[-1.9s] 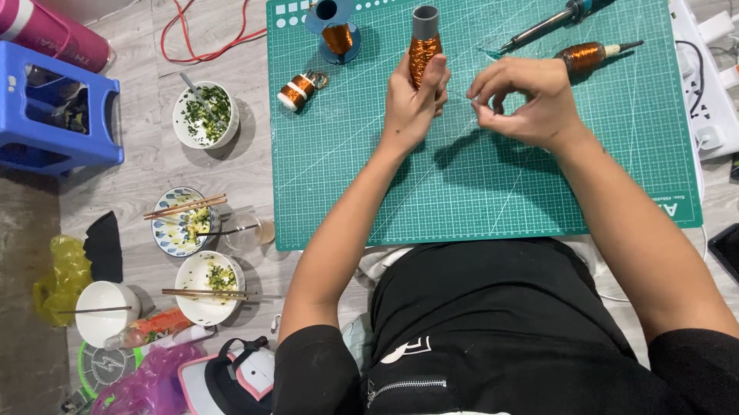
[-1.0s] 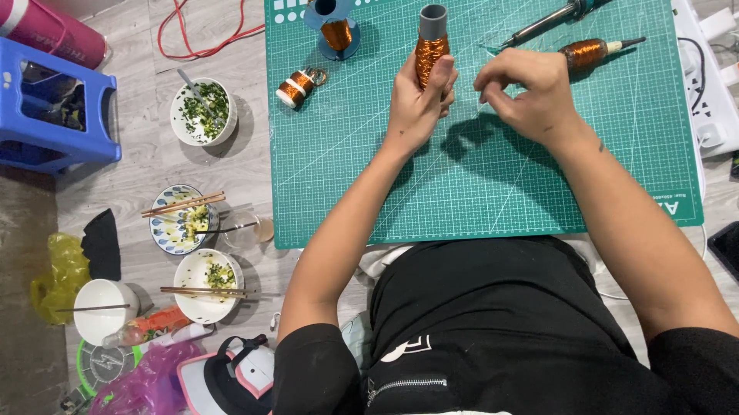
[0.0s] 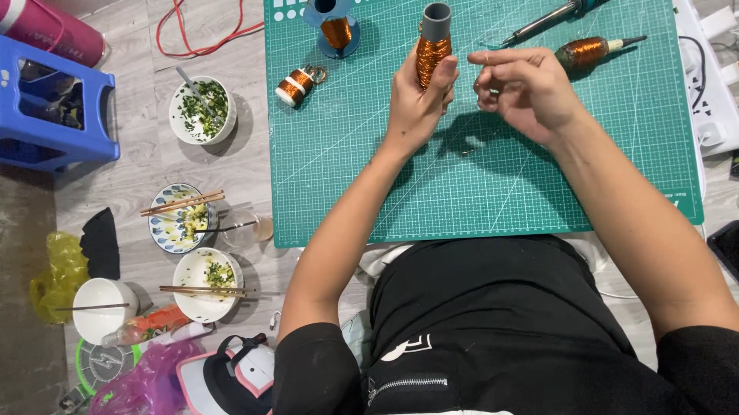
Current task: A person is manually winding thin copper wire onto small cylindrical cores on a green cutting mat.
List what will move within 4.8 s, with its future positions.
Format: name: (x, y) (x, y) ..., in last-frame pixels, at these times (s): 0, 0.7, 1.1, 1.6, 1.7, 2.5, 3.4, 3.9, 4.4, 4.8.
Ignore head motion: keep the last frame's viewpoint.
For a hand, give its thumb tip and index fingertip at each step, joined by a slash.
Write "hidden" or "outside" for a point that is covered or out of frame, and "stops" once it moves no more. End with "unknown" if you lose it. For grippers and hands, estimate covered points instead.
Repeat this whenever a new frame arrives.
gray tube wound with copper wire: (433, 55) (427, 49) (408, 35) (397, 37) (401, 47) (500, 163) (457, 200) (438, 205) (435, 219) (432, 208)
left hand: (451, 64)/(452, 37) (440, 56)/(448, 63) (416, 37)/(435, 59) (412, 37)/(416, 60) (422, 49)/(413, 70) (478, 192)/(484, 163) (431, 190)/(434, 184) (403, 200)/(414, 188) (405, 213)/(411, 199) (397, 192)/(404, 190)
right hand: (497, 70)/(476, 57) (478, 78)/(480, 76) (493, 103)/(494, 112) (508, 123)/(513, 137) (511, 136)/(503, 134) (562, 41)/(552, 38) (465, 158)/(454, 166) (451, 148)/(433, 159) (449, 155)/(440, 166) (447, 165)/(441, 180)

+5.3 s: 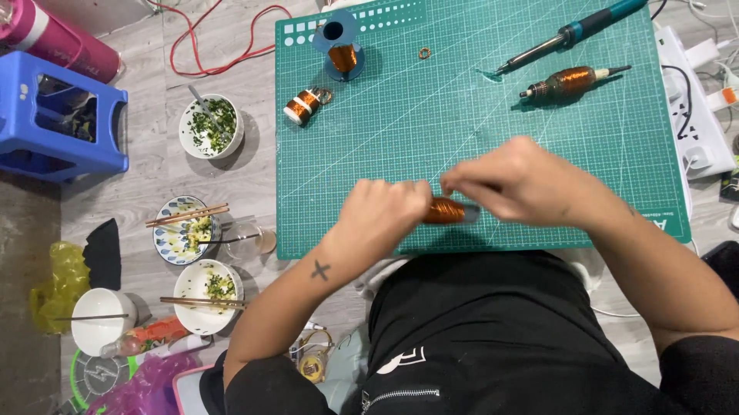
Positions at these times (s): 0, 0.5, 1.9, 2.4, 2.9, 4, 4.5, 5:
gray tube wound with copper wire: (439, 210) (442, 202) (450, 206) (452, 211) (453, 205) (393, 66) (368, 62) (379, 69)
left hand: (404, 196)/(413, 193) (409, 186)/(413, 191) (427, 198)/(424, 188) (423, 196)/(425, 195) (419, 196)/(427, 192) (423, 64)/(422, 61) (395, 58)/(397, 58) (411, 63)/(409, 63)
right hand: (458, 182)/(450, 195) (470, 176)/(455, 190) (472, 183)/(465, 190) (475, 168)/(465, 182) (469, 176)/(480, 192) (457, 111)/(442, 100) (458, 122)/(440, 119) (455, 131)/(449, 149)

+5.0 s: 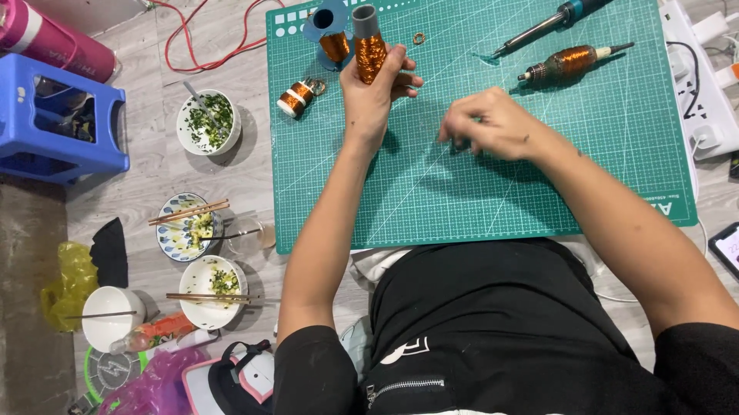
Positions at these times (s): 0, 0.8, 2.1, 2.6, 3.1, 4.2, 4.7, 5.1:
gray tube wound with copper wire: (369, 59) (404, 75) (439, 100) (450, 122) (454, 124) (433, 92) (439, 98) (417, 74)
left hand: (402, 52)/(401, 52) (438, 72)/(431, 69) (446, 110)/(442, 86) (445, 132)/(449, 104) (460, 130)/(470, 95) (455, 89)/(451, 93) (450, 81)/(451, 109) (431, 64)/(432, 87)
right hand: (450, 121)/(445, 139) (444, 106)/(436, 97) (472, 99)/(466, 94) (470, 102)/(465, 97) (473, 109)/(468, 104) (458, 102)/(464, 97) (460, 107)/(454, 103) (469, 98)/(463, 91)

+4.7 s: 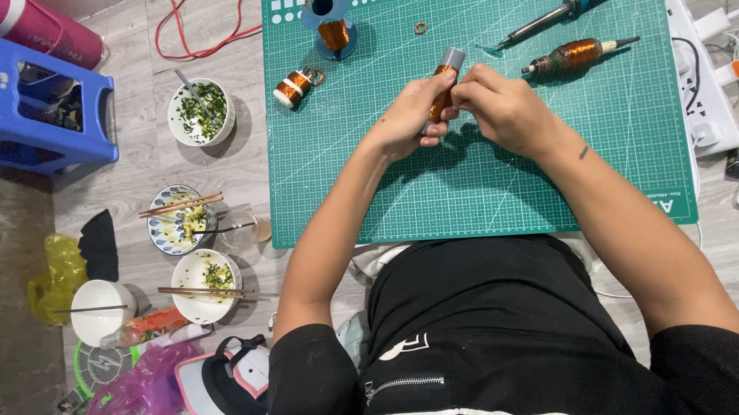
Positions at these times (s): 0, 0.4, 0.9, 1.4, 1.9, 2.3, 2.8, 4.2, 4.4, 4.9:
gray tube wound with copper wire: (441, 90) (419, 64) (431, 79) (436, 89) (423, 72) (412, 69) (432, 131) (404, 161) (425, 185) (425, 193)
left hand: (452, 72)/(453, 101) (433, 54)/(434, 78) (449, 75)/(450, 86) (460, 89)/(457, 81) (443, 69)/(441, 76) (436, 76)/(423, 73) (437, 149)/(438, 124) (398, 181)/(397, 148) (415, 205)/(415, 166) (415, 205)/(417, 173)
right hand: (462, 100)/(457, 95) (471, 90)/(465, 83) (465, 109)/(464, 91) (458, 96)/(466, 80) (459, 100)/(454, 65) (456, 120)/(448, 123) (482, 159)/(469, 157) (445, 171)/(427, 179) (442, 127)/(429, 141) (439, 130)/(431, 151)

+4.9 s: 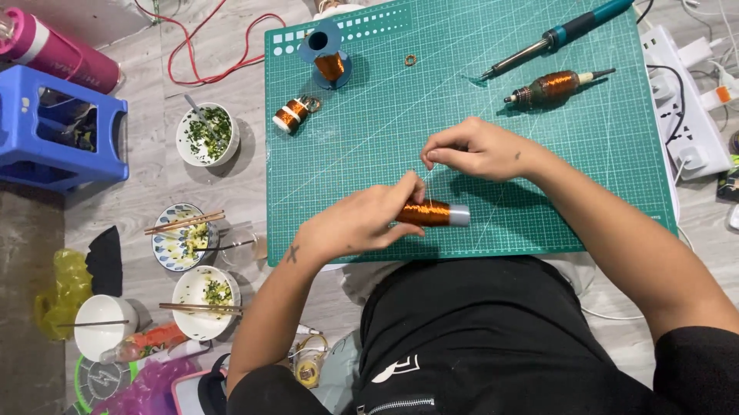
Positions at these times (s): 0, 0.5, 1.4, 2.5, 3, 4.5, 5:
gray tube wound with copper wire: (421, 212) (425, 199) (407, 93) (407, 93) (406, 90) (381, 83) (352, 71)
copper-wound motor armature: (555, 86) (555, 86) (555, 86) (555, 86) (555, 86) (553, 87) (569, 64)
left hand: (412, 224)/(414, 193) (418, 212)/(419, 180) (419, 99)/(414, 80) (419, 98)/(417, 89) (418, 96)/(416, 87) (397, 88)/(400, 79) (369, 73)/(369, 60)
right hand: (435, 153)/(428, 172) (439, 153)/(427, 167) (444, 112)/(442, 102) (436, 102)/(431, 94) (444, 107)/(428, 89) (582, 81)/(557, 61) (602, 70)/(580, 44)

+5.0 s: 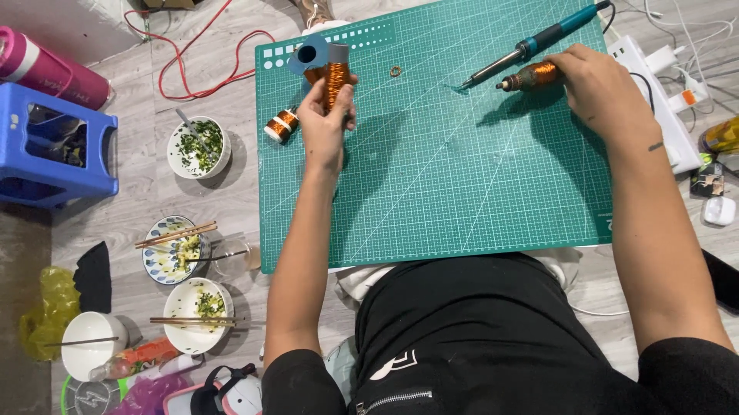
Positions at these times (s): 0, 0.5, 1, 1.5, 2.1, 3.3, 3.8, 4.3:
gray tube wound with copper wire: (336, 85) (318, 100) (369, 134) (365, 143) (412, 203) (410, 142) (414, 148) (411, 141)
left hand: (352, 87)/(352, 75) (339, 115)/(326, 72) (391, 154)/(380, 108) (377, 157)/(368, 123) (402, 214)/(402, 188) (411, 155)/(415, 125) (410, 162)/(417, 136) (413, 154)/(422, 112)
right hand: (571, 79)/(549, 56) (566, 89)/(541, 59) (417, 146)/(390, 113) (412, 175)/(414, 182) (421, 156)/(406, 166) (433, 112)/(421, 123) (435, 137)/(421, 149) (435, 128)/(418, 138)

